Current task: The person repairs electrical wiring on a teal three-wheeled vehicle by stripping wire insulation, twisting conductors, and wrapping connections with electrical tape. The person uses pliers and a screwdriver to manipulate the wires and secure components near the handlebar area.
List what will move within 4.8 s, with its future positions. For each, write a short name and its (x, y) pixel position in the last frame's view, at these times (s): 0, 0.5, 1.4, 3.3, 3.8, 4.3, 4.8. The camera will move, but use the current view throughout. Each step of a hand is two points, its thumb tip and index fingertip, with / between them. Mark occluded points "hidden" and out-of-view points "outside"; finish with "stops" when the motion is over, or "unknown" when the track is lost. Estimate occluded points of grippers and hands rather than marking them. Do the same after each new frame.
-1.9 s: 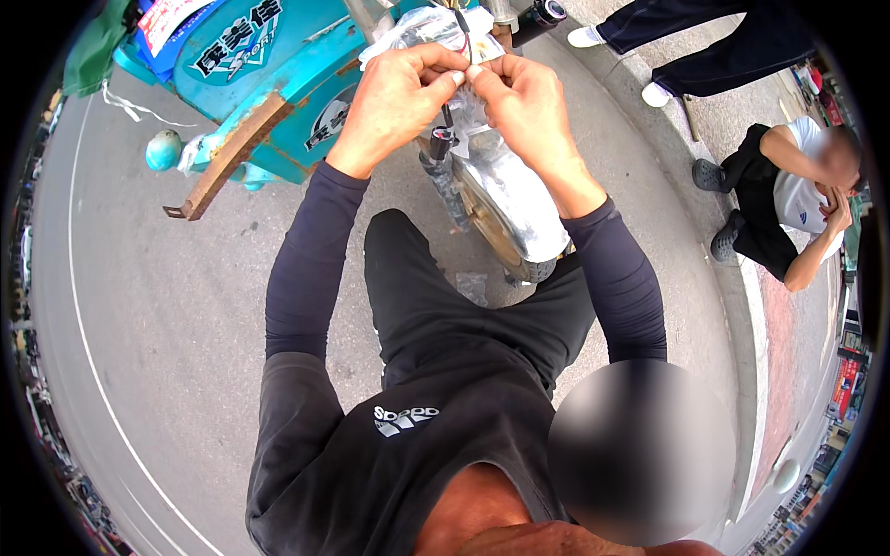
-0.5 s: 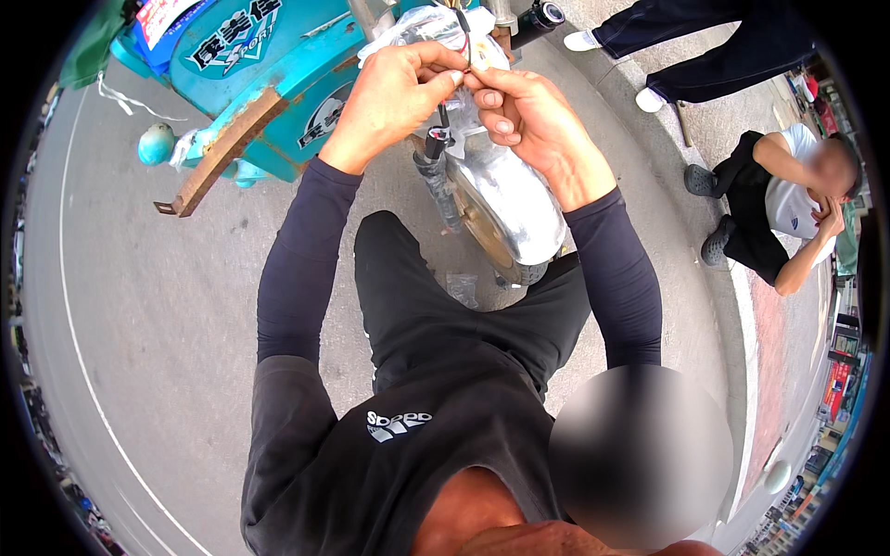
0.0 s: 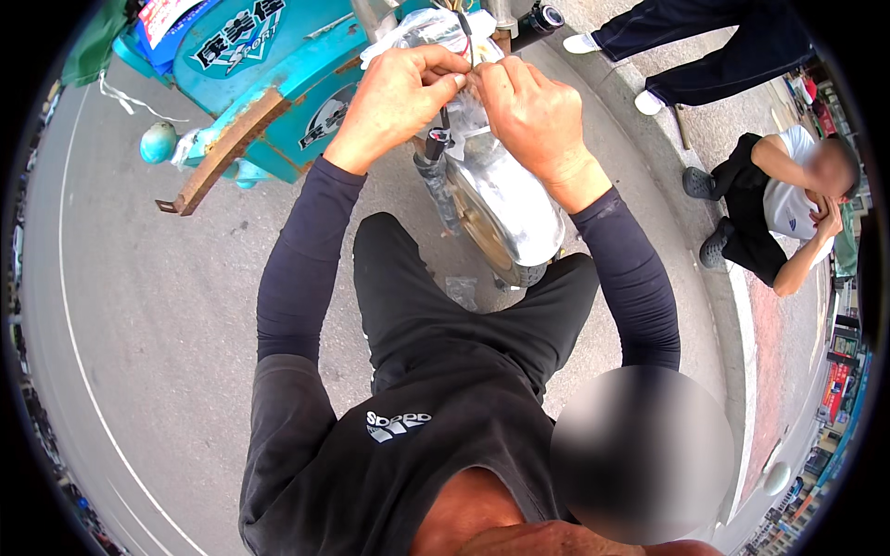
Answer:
black ignition switch with red and green wires: (437, 142) (437, 142) (437, 141) (467, 142) (425, 190) (473, 201) (487, 198)
roll of black electrical tape with yellow core: hidden hidden hidden (403, 258) (389, 278) (360, 320) (505, 298)
left hand: (458, 80)/(461, 70) (459, 82)/(462, 70) (463, 81)/(466, 70) (391, 255)/(390, 249) (371, 306)/(369, 300) (376, 334)/(366, 331) (489, 299)/(485, 276)
right hand: (489, 84)/(488, 70) (500, 85)/(489, 65) (488, 83)/(487, 70) (459, 80)/(451, 84) (393, 130)/(395, 120) (476, 158)/(469, 139) (513, 157)/(506, 145)

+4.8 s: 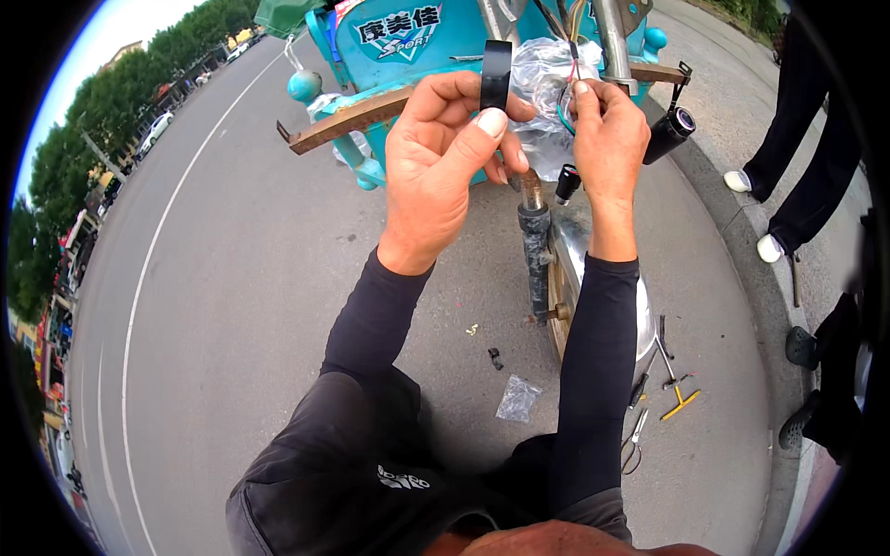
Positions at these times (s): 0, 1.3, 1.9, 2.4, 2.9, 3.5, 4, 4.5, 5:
roll of black electrical tape with yellow core: (495, 76) (517, 113) (529, 109) (486, 87) (470, 84) (482, 86) (459, 93) (437, 259) (467, 338)
strip of black electrical tape: hidden hidden (521, 120) (454, 138) (431, 144) (505, 138) (574, 139) (804, 195) (677, 157)
left hand: (488, 115)/(490, 86) (480, 136)/(483, 117) (489, 130)/(491, 113) (432, 117)/(430, 100) (404, 120)/(398, 103) (456, 125)/(473, 104) (547, 140)/(559, 121) (450, 278)/(453, 267) (465, 332)/(469, 327)
right hand: (582, 85)/(583, 89) (500, 132)/(507, 121) (520, 127)/(520, 121) (459, 169)/(464, 157) (434, 177)/(457, 171) (485, 145)/(511, 106) (587, 151)/(579, 153) (795, 169)/(787, 157) (678, 150)/(677, 129)

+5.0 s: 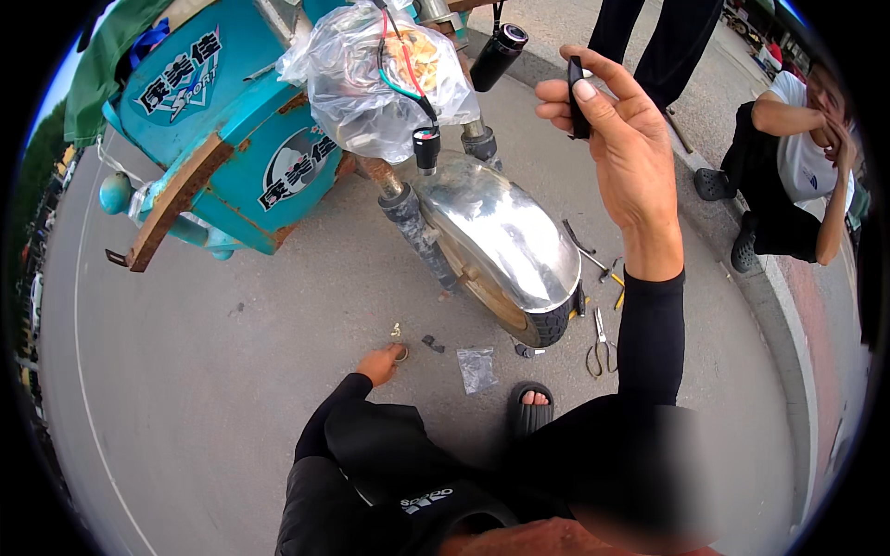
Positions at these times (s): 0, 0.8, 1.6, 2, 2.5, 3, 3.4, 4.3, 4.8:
black ignition switch with red and green wires: (426, 147) (426, 147) (429, 151) (431, 153) (374, 141) (302, 131) (297, 138) (308, 147) (321, 147)
strip of black electrical tape: (577, 97) (647, 221) (535, 108) (579, 74) (588, 46) (344, 5) (270, 3) (316, 24) (309, 24)
left hand: (396, 365)/(397, 358) (618, 262)/(657, 196) (544, 102)/(500, 112) (552, 49)/(497, 46) outside outside (225, 4)/(246, 2) outside/(272, 14) (263, 29)/(257, 17)
right hand: (581, 89)/(562, 59) (652, 184)/(535, 144) (572, 101)/(499, 111) (594, 75)/(567, 82) (600, 41)/(566, 44) outside (272, 1)/(279, 17) (280, 4)/(276, 23) (283, 2)/(278, 22)

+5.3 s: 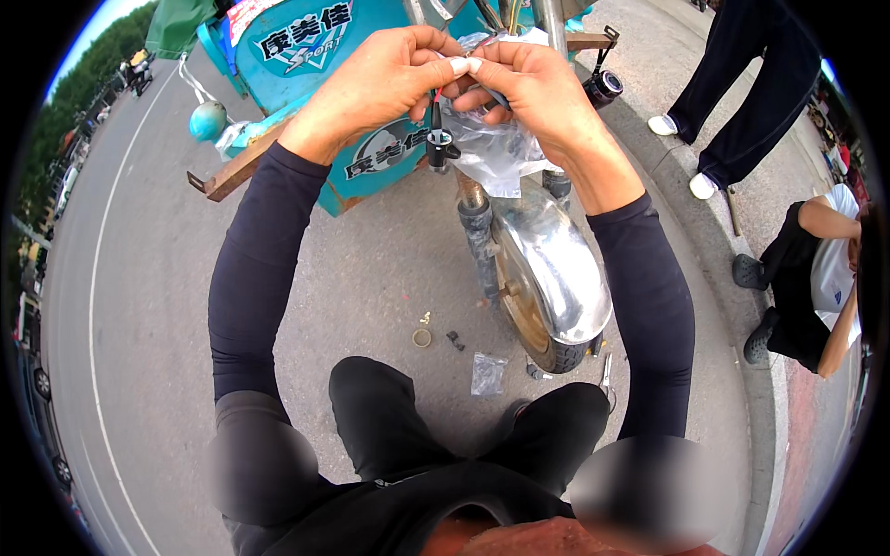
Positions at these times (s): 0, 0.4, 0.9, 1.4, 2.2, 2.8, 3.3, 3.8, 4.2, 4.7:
black ignition switch with red and green wires: (439, 149) (437, 145) (447, 137) (436, 145) (432, 167) (437, 158) (441, 166) (458, 161) (454, 168) (444, 177)
strip of black electrical tape: (489, 92) (482, 75) (494, 66) (513, 83) (496, 91) (487, 68) (497, 82) (503, 79) (485, 86) (466, 82)
left hand: (469, 61)/(464, 64) (473, 58)/(469, 75) (479, 65)/(470, 67) (492, 88)/(460, 77) (483, 78)/(471, 82) (476, 72)/(465, 79) (484, 78)/(479, 82) (499, 97)/(469, 90) (490, 106)/(452, 94) (474, 105)/(442, 103)
right hand: (473, 64)/(459, 69) (489, 74)/(480, 81) (507, 69)/(500, 71) (503, 66)/(499, 79) (486, 67)/(477, 81) (502, 81)/(501, 79) (516, 97)/(513, 87) (518, 90)/(516, 86) (485, 77)/(489, 78) (473, 76)/(457, 66)

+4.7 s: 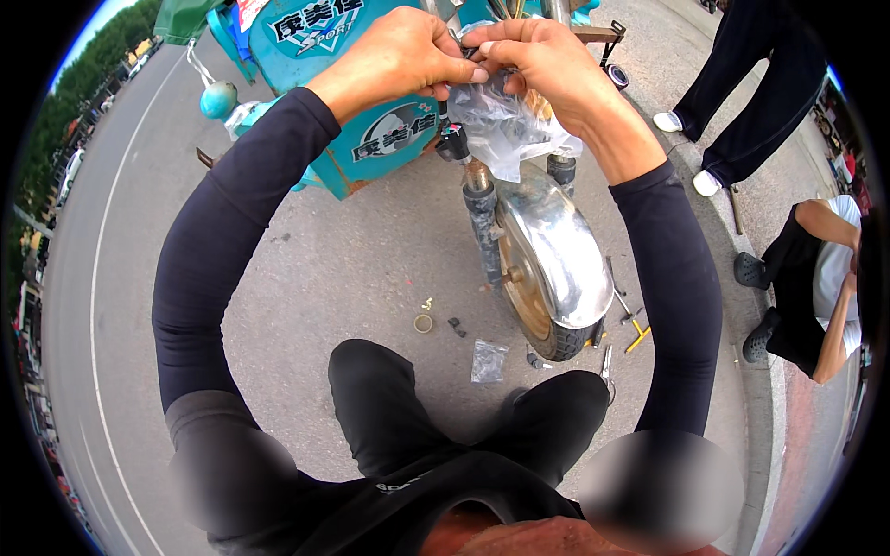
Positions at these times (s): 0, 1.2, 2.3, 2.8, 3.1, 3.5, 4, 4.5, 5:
black ignition switch with red and green wires: (453, 142) (485, 149) (482, 157) (438, 137) (478, 149) (502, 145) (493, 156) (503, 151) (531, 158)
strip of black electrical tape: (476, 56) (521, 56) (500, 58) (502, 60) (512, 62) (512, 63) (522, 71) (529, 75) (546, 73)
left hand: (483, 76)/(453, 75) (511, 55)/(505, 60) (484, 56)/(491, 54) (517, 44)/(499, 68) (520, 49)/(508, 70) (515, 48)/(504, 62) (516, 50)/(515, 66) (524, 61)/(518, 69) (543, 61)/(530, 72)
right hand: (483, 50)/(468, 42) (540, 51)/(525, 58) (510, 63)/(500, 70) (504, 73)/(500, 82) (518, 76)/(514, 79) (524, 84)/(524, 86) (528, 89)/(523, 89) (536, 87)/(530, 86) (567, 77)/(544, 84)

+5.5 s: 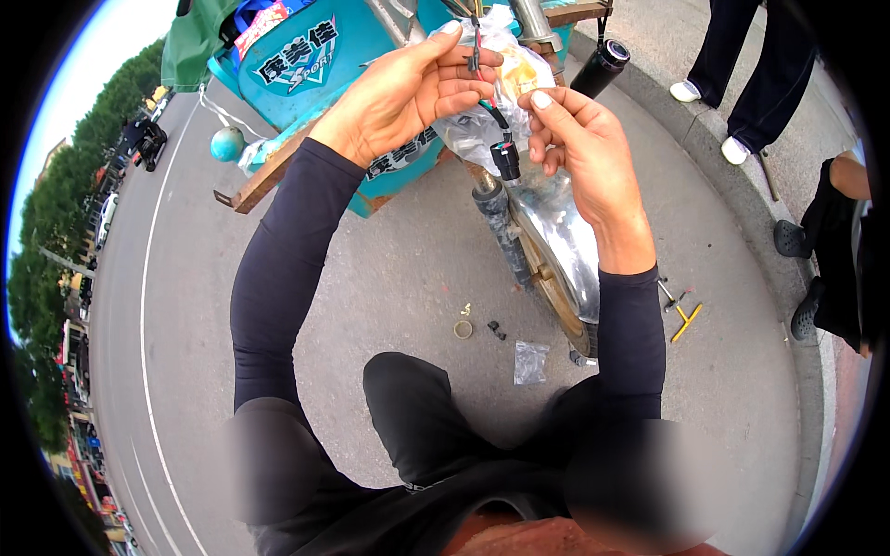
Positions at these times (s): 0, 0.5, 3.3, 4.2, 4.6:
worn ignition switch with cut wires: (672, 303) (672, 303) (680, 285) (613, 192) (638, 233)
left hand: (456, 26)/(495, 57) (473, 68)/(496, 58) unknown
right hand: (540, 95)/(521, 107) (548, 94)/(531, 104) (677, 284)/(684, 282) (640, 220)/(645, 208) (666, 261)/(668, 249)

